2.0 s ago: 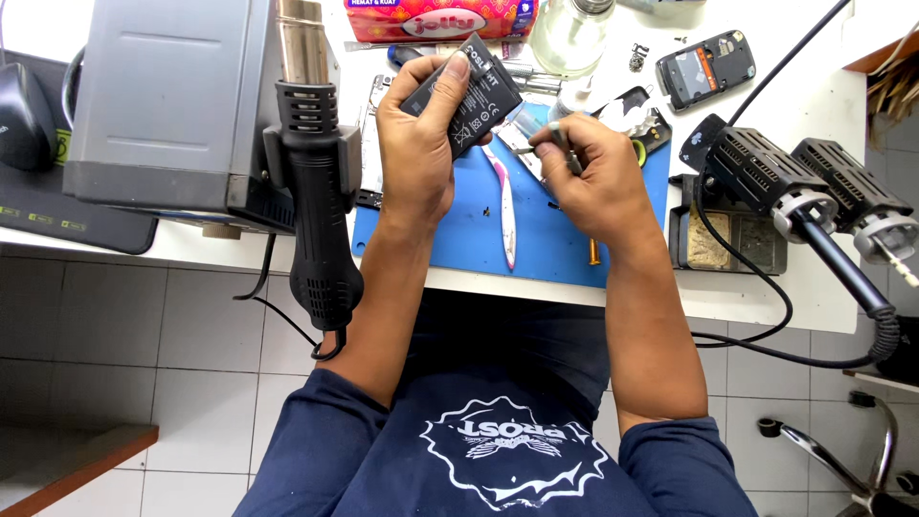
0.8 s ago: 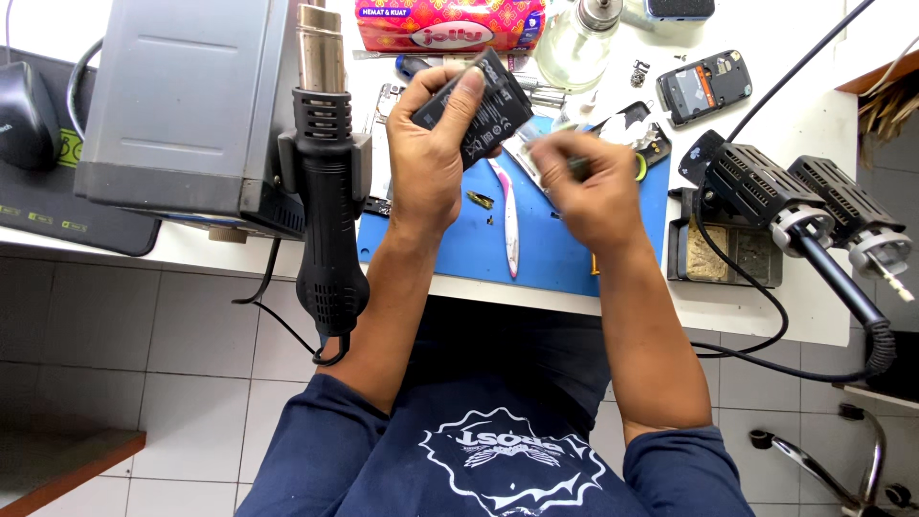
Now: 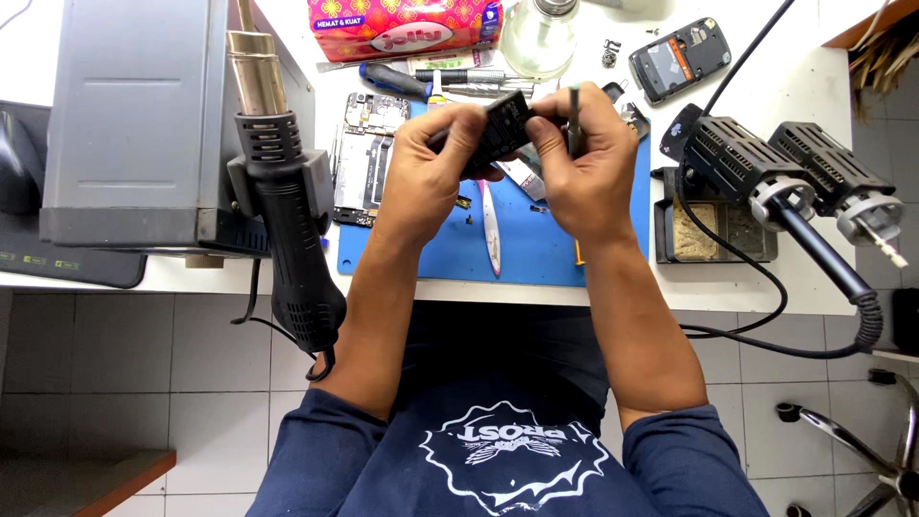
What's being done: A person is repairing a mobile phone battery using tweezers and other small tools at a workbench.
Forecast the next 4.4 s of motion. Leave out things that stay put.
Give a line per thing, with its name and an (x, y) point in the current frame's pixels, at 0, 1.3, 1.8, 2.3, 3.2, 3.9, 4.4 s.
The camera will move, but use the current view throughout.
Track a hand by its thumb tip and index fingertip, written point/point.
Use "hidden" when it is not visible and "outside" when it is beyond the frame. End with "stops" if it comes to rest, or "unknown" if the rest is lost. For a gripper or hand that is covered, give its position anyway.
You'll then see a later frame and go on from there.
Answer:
green-handled tweezers: (574, 124) (643, 121) (616, 132) (611, 135) (606, 138) (604, 139) (589, 153)
left hand: (481, 115)/(505, 116) (489, 124)/(485, 118) (483, 123)/(477, 120) stops
right hand: (535, 116)/(535, 110) (624, 97)/(590, 95) (561, 115)/(565, 101) (552, 117)/(558, 105) (543, 119)/(551, 110) (542, 119)/(548, 108) (535, 121)/(540, 108)

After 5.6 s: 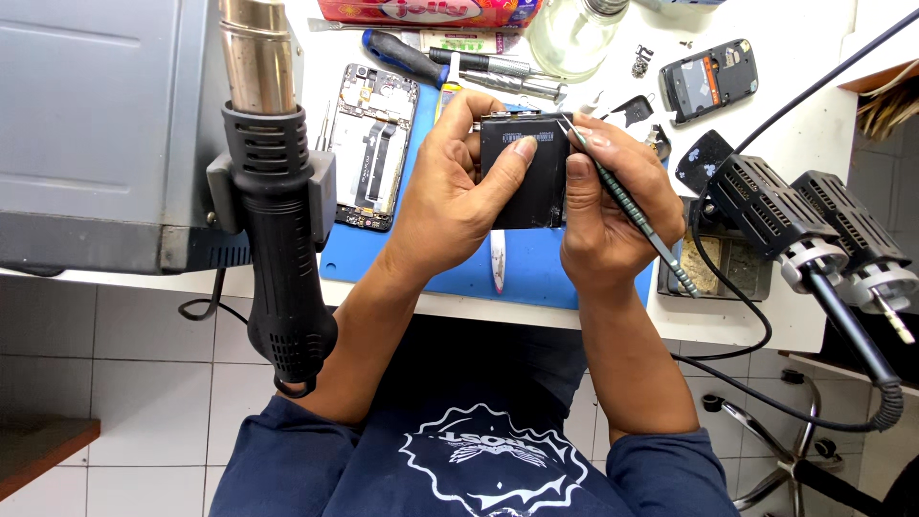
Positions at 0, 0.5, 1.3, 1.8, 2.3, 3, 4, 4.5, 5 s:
black phone battery: (523, 169) (523, 165) (526, 158) (523, 158) (525, 158) (524, 162) (574, 136) (569, 149) (563, 155)
green-handled tweezers: (626, 203) (648, 197) (612, 195) (608, 190) (598, 188) (596, 196) (644, 179) (629, 180) (635, 163)
left hand: (531, 146)/(508, 133) (529, 142)/(510, 126) (527, 143)/(495, 143) (528, 143)/(496, 141) (521, 146)/(531, 106) (523, 145)/(534, 103) (514, 117)/(507, 87) (515, 122)/(520, 115) (503, 130)/(509, 129)
right hand: (579, 158)/(589, 143) (608, 156)/(609, 129) (567, 154)/(572, 127) (560, 149)/(568, 122) (547, 139)/(557, 120) (545, 153)/(558, 129) (598, 127)/(592, 124) (593, 132)/(574, 144) (592, 132)/(573, 156)

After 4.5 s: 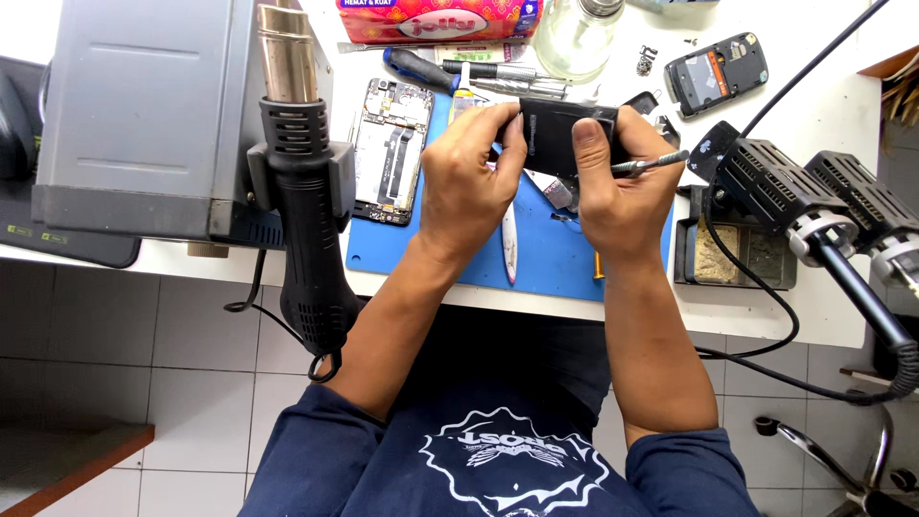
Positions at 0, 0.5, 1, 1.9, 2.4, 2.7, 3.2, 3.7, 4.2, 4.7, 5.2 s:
black phone battery: (572, 139) (568, 147) (582, 148) (593, 143) (561, 116) (561, 112) (598, 127) (592, 132) (618, 108) (622, 108) (605, 113)
green-handled tweezers: (632, 167) (638, 151) (668, 145) (687, 159) (609, 209) (628, 172) (683, 141) (678, 143) (707, 131) (710, 128) (699, 128)
left hand: (518, 116)/(524, 110) (510, 126)/(515, 124) (508, 124)/(518, 125) (519, 124)/(532, 124) (495, 104)/(511, 85) (494, 104)/(498, 98) (536, 131)/(537, 133) (519, 118)/(524, 120) (522, 143)/(541, 131) (561, 178)/(562, 184) (554, 165)/(560, 164)
right hand: (594, 123)/(578, 136) (594, 124)/(579, 150) (625, 122)/(606, 146) (638, 131)/(610, 129) (571, 148)/(547, 151) (564, 179)/(601, 81) (613, 135)/(612, 113) (610, 139)/(605, 116) (641, 121)/(635, 93) (652, 116)/(638, 72) (636, 120)/(625, 79)

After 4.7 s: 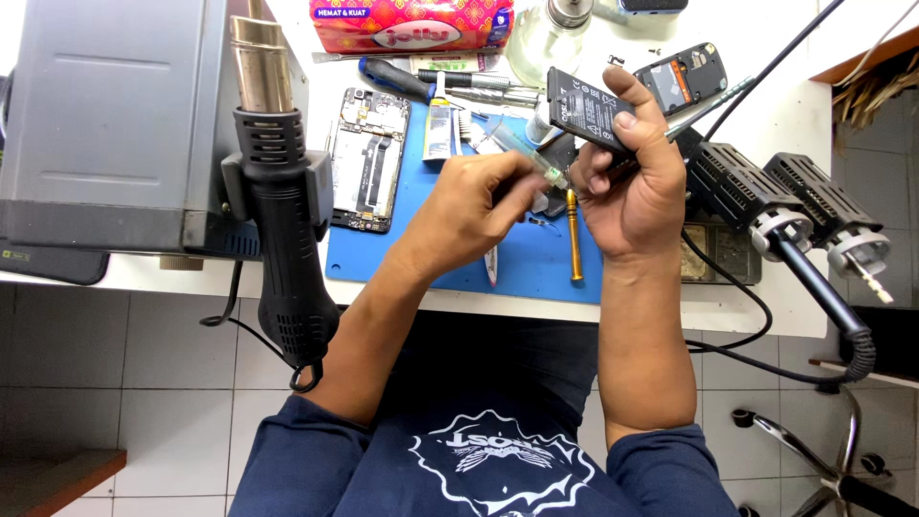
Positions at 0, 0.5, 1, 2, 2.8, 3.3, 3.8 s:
black phone battery: (592, 112) (576, 117) (576, 122) (551, 139) (542, 141) stops
green-handled tweezers: (675, 129) (664, 130) (657, 129) (629, 142) (620, 141) (617, 149) (612, 161)
left hand: (537, 180)/(537, 186) (529, 168)/(535, 166) (542, 176)/(522, 185) (486, 113)/(510, 107) (493, 120)/(496, 130) stops
right hand: (620, 119)/(606, 77) (606, 123)/(593, 84) (629, 105)/(582, 101) (570, 117)/(555, 150) (557, 118)/(563, 157) (558, 122)/(580, 166) (553, 129)/(581, 171)

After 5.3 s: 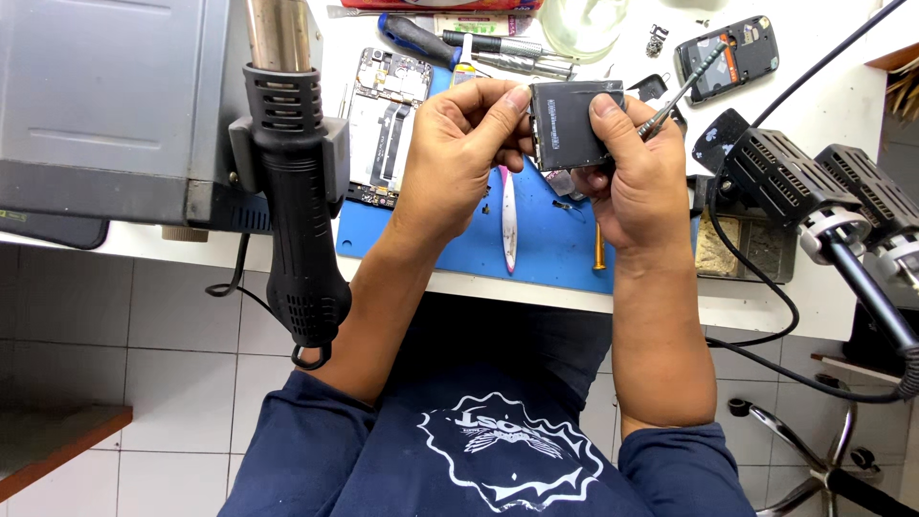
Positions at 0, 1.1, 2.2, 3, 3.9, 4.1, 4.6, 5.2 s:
black phone battery: (577, 124) (526, 139) (525, 156) (524, 155) (527, 153) (528, 152) (530, 150) (540, 128)
green-handled tweezers: (665, 113) (703, 144) (641, 170) (633, 172) (630, 173) (624, 174) (614, 187) (668, 175)
left hand: (525, 96)/(537, 102) (531, 102)/(553, 99) (533, 109)/(554, 117) (532, 109)/(552, 113) (535, 110)/(556, 108) (538, 99)/(555, 104) (537, 93)/(553, 108) (538, 99)/(555, 65)
right hand: (595, 99)/(594, 130) (701, 116)/(635, 99) (595, 142)/(589, 118) (588, 147)/(587, 124) (586, 153)/(591, 122) (582, 146)/(585, 120) (562, 148)/(573, 125) (672, 150)/(619, 88)

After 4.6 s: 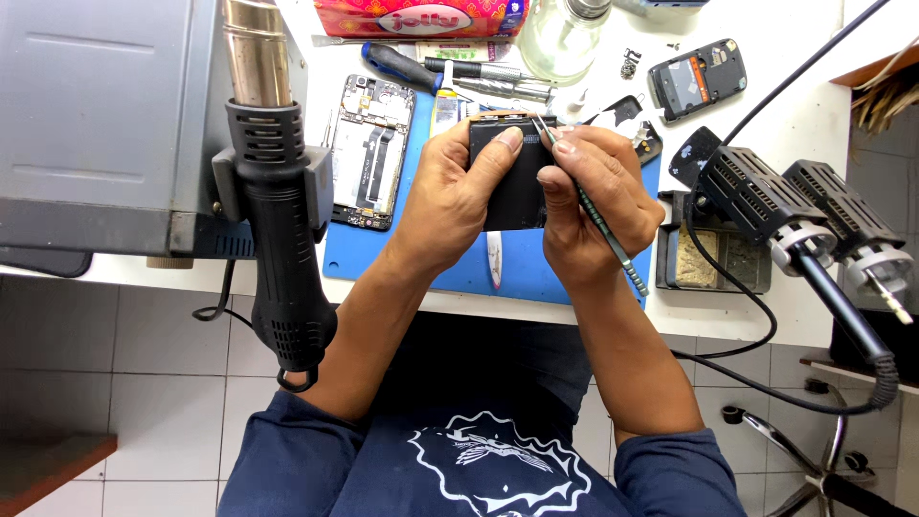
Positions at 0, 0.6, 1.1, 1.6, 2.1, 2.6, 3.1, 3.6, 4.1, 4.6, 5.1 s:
black phone battery: (511, 172) (519, 152) (520, 126) (565, 135) (554, 142) (562, 143) (569, 142) (555, 148) (564, 141) (560, 142) (524, 146)
green-handled tweezers: (592, 208) (641, 196) (590, 178) (642, 148) (612, 176) (641, 157) (647, 163) (632, 169) (656, 146) (639, 143) hidden
left hand: (516, 119)/(532, 132) (517, 125)/(532, 93) (492, 110)/(473, 85) (506, 124)/(509, 108) (502, 127)/(507, 126) (498, 135)/(504, 137) (508, 125)/(517, 126) (492, 118)/(498, 132) (494, 111)/(514, 126) (504, 113)/(517, 123) (493, 109)/(503, 122)
right hand: (540, 171)/(551, 149) (643, 173)/(593, 114) (533, 156)/(531, 134) (568, 123)/(600, 81) (553, 132)/(589, 94) (569, 128)/(586, 100) (582, 123)/(600, 96) (565, 133)/(586, 105) (591, 121)/(593, 103) (580, 119)/(585, 93) (485, 203)/(535, 95)

